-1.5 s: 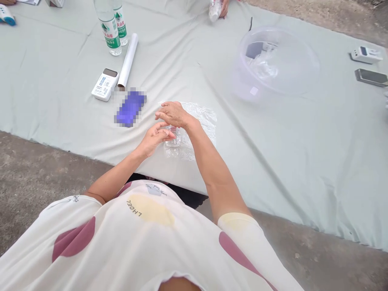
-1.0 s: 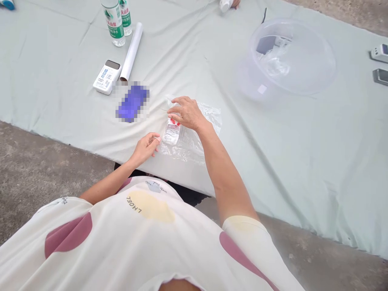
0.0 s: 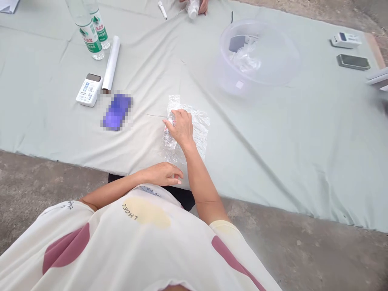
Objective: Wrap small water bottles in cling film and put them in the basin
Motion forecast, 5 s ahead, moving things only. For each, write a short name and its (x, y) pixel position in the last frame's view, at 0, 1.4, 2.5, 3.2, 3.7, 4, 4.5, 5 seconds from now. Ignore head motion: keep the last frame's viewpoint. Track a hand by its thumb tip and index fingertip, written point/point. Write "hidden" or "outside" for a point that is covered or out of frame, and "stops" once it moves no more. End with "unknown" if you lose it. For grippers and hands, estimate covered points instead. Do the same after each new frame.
small water bottle with red label: (172, 128) (189, 132) (207, 158) (182, 146) (195, 107) (194, 70) (195, 59) (195, 59)
sheet of cling film: (189, 131) (197, 130) (209, 157) (183, 146) (196, 106) (194, 68) (195, 59) (195, 59)
left hand: (179, 178)/(182, 177) (187, 152)/(195, 141) (197, 165)/(202, 158) (179, 133)/(181, 137) (175, 122)/(187, 123) (181, 125)/(187, 123) (184, 126)/(190, 125) (185, 126)/(191, 125)
right hand: (164, 120)/(170, 113) (206, 127)/(208, 124) (233, 142)/(231, 137) (199, 145)/(194, 136) (224, 75)/(218, 71) (217, 28)/(211, 28) (218, 15)/(217, 25) unknown

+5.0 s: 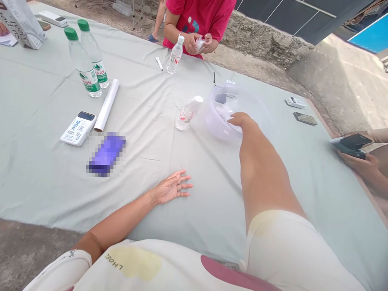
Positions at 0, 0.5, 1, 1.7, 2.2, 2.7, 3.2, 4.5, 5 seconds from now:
small water bottle with red label: (175, 55) (175, 55) (175, 55) (175, 55) (175, 55) (175, 55) (175, 55) (162, 85) (159, 94)
sheet of cling film: hidden (187, 148) (182, 184) (192, 191) (172, 187) (165, 183) (162, 180) (173, 187) (173, 187)
left hand: (181, 175)/(186, 171) (168, 163)/(181, 167) (181, 179)/(187, 172) (146, 173)/(149, 171) (154, 176)/(152, 179) (134, 169)/(132, 163) (141, 195)/(144, 170) (159, 105)/(145, 84) (159, 105)/(157, 92)

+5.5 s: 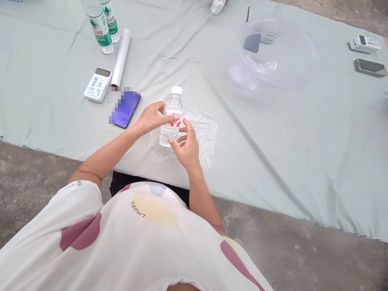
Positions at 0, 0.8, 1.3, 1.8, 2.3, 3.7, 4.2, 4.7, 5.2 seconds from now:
small water bottle with red label: (172, 118) (162, 129) (163, 131) (165, 133) (179, 132) (205, 144) (214, 148) (227, 152) (221, 155)
sheet of cling film: (191, 139) (191, 139) (186, 136) (189, 135) (196, 141) (199, 145) (209, 148) (222, 151) (218, 155)
left hand: (174, 117)/(163, 115) (150, 145)/(147, 146) (152, 144)/(153, 145) (159, 152)/(162, 148) (175, 161)/(178, 156) (210, 181)/(216, 171) (188, 151)/(191, 149) (220, 175)/(212, 153) (206, 177)/(208, 153)
right hand: (170, 139)/(182, 121) (156, 139)/(171, 124) (165, 127)/(170, 121) (151, 119)/(156, 123) (185, 120)/(178, 120) (186, 125)/(190, 124) (223, 141)/(219, 132) (247, 137)/(241, 131) (241, 132)/(226, 137)

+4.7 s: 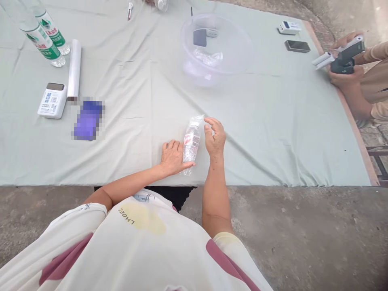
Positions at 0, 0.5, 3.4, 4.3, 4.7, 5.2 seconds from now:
small water bottle with red label: (192, 143) (190, 147) (157, 56) stops
sheet of cling film: (192, 143) (190, 147) (158, 55) stops
sheet of cling film: hidden hidden (210, 37) (164, 123) (150, 126) (141, 141)
left hand: (194, 165)/(184, 147) (185, 170)/(181, 147) (170, 134)/(177, 136) (158, 124)/(162, 133) (143, 126)/(150, 134) (125, 120)/(130, 132)
right hand: (207, 125)/(202, 121) (201, 122)/(193, 129) (217, 36)/(212, 45) (180, 136)/(179, 139) (175, 138)/(176, 135) (167, 140)/(175, 142)

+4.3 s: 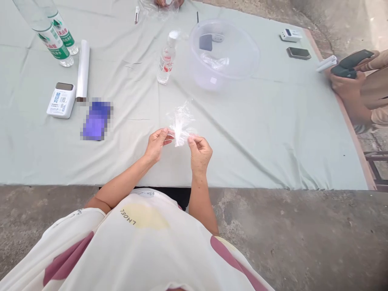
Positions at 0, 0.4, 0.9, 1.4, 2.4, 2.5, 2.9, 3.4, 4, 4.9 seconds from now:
small water bottle with red label: (145, 18) (145, 18) (145, 18) (145, 18) (145, 18) (145, 18) (145, 18) (145, 18) (145, 18) (134, 62)
sheet of cling film: (180, 125) (171, 125) (157, 141) (154, 137) (158, 137) (162, 136) (159, 134) stops
left hand: (168, 125)/(171, 135) (155, 127)/(160, 136) (135, 121)/(139, 133) (126, 130)/(117, 124) (144, 167)/(147, 135) (148, 167)/(150, 135) (144, 156)/(145, 129) (140, 163)/(144, 134) (138, 140)/(138, 123) unknown
right hand: (189, 138)/(188, 140) (185, 140)/(184, 136) (176, 141)/(183, 143) (201, 140)/(202, 140) (192, 145)/(198, 127) (182, 145)/(187, 126) (159, 157)/(157, 138) (159, 158)/(157, 137) (186, 142)/(185, 136) (202, 159)/(199, 155)

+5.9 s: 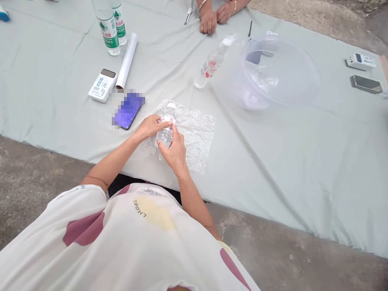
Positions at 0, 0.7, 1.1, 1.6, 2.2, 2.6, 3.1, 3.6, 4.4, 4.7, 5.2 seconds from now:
small water bottle with red label: (166, 128) (161, 131) (162, 132) (173, 132) (186, 135) (195, 134) (216, 137) (234, 143) (206, 165) (194, 155) (201, 167)
sheet of cling film: (185, 137) (183, 137) (183, 138) (188, 141) (195, 136) (198, 139) (207, 137) (223, 142) (194, 161) (189, 153) (191, 165)
left hand: (171, 124)/(163, 126) (148, 150)/(142, 149) (150, 150)/(150, 151) (171, 159)/(175, 160) (179, 166)/(181, 164) (185, 160)/(190, 157) (204, 145)/(201, 133) (214, 145)/(211, 140) (186, 166)/(186, 151) (171, 133)/(180, 148) (189, 143)/(186, 153)
right hand: (158, 141)/(171, 124) (161, 114)/(155, 112) (161, 111)/(158, 116) (184, 119)/(176, 119) (172, 122)/(179, 116) (197, 130)/(198, 123) (219, 140)/(219, 135) (214, 149)/(224, 144) (227, 148)/(216, 144) (223, 148)/(214, 150) (196, 170)/(201, 175)

